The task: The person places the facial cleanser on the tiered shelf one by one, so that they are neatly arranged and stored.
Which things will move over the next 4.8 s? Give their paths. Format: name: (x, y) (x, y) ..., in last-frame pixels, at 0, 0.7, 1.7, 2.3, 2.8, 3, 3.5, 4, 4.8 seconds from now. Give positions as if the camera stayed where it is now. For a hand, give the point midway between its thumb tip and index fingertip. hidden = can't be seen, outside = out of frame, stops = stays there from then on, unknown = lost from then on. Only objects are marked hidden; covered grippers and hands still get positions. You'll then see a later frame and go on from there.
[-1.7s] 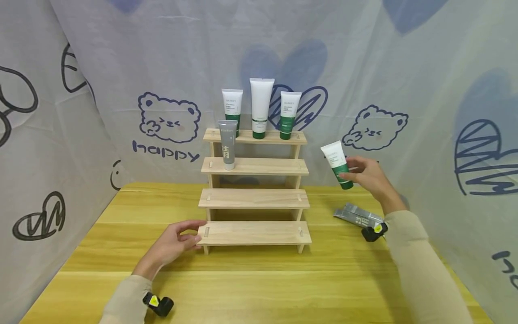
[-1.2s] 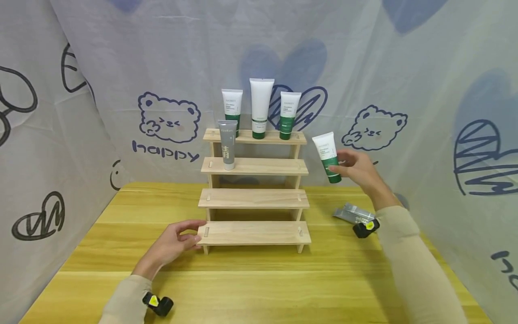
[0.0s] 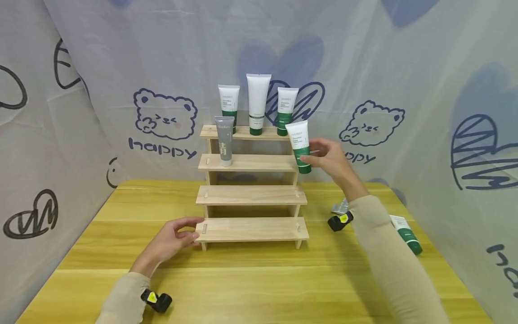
white and green cleanser tube: (300, 147) (290, 147) (275, 147) (267, 146) (261, 144) stops
right hand: (299, 151) (290, 151) (274, 150) (266, 148) (261, 147) stops

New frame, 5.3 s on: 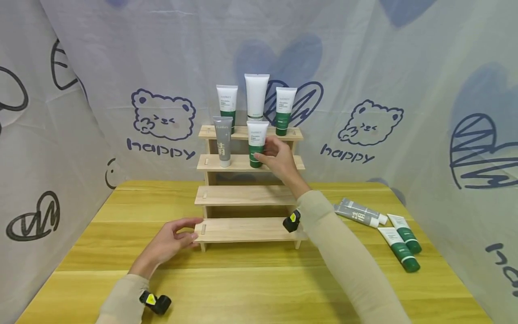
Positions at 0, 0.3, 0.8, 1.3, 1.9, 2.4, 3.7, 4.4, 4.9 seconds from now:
right hand: (256, 148) (256, 149) (265, 149) (288, 151) (310, 158) (331, 165) (352, 202) (350, 211) (349, 214)

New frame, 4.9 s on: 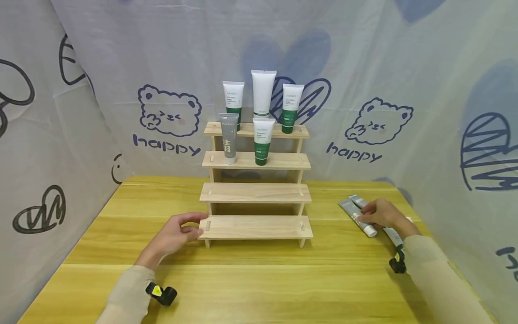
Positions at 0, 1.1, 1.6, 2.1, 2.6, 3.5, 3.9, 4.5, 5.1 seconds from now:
gray tube with white cap: (357, 217) (354, 216) (351, 208) (348, 198) (344, 190) (335, 170) (330, 160) (320, 151) (310, 145)
right hand: (354, 214) (348, 213) (345, 206) (343, 198) (339, 191) (330, 172) (326, 163) (316, 154) (307, 150)

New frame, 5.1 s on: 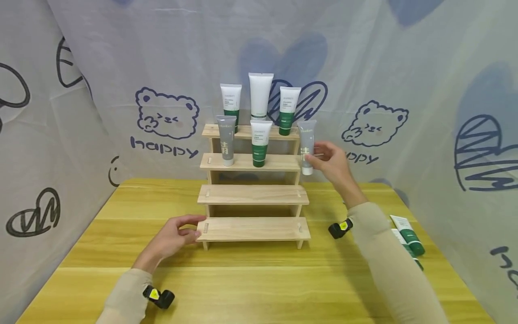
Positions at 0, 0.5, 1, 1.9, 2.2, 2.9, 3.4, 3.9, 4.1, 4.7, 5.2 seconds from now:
gray tube with white cap: (307, 147) (302, 145) (296, 143) (288, 142) stops
right hand: (304, 152) (299, 149) (293, 148) (286, 146) (286, 147) (296, 153) (328, 167) (360, 193) (372, 202) (386, 221) (385, 226)

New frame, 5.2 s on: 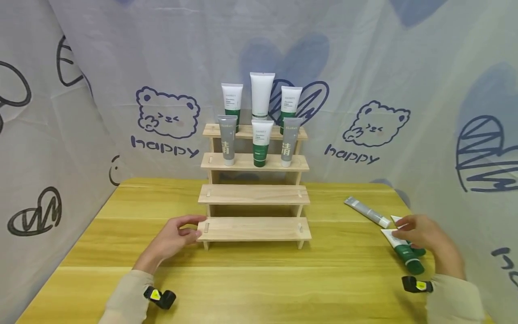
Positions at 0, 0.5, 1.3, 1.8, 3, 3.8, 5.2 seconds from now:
white and green cleanser tube: (403, 251) (403, 251) (395, 249) (391, 247) (375, 231) (343, 199) (267, 179)
right hand: (386, 226) (389, 235) (385, 237) (379, 243) (366, 225) (336, 197) (265, 177)

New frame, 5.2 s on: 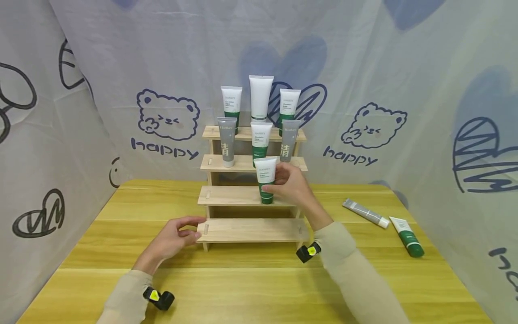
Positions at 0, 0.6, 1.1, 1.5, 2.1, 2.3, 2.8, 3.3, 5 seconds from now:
white and green cleanser tube: (266, 180) (247, 178) (240, 178) stops
right hand: (264, 178) (246, 176) (240, 178) (239, 178) (240, 178) (249, 176) (308, 177) (355, 192) (405, 231)

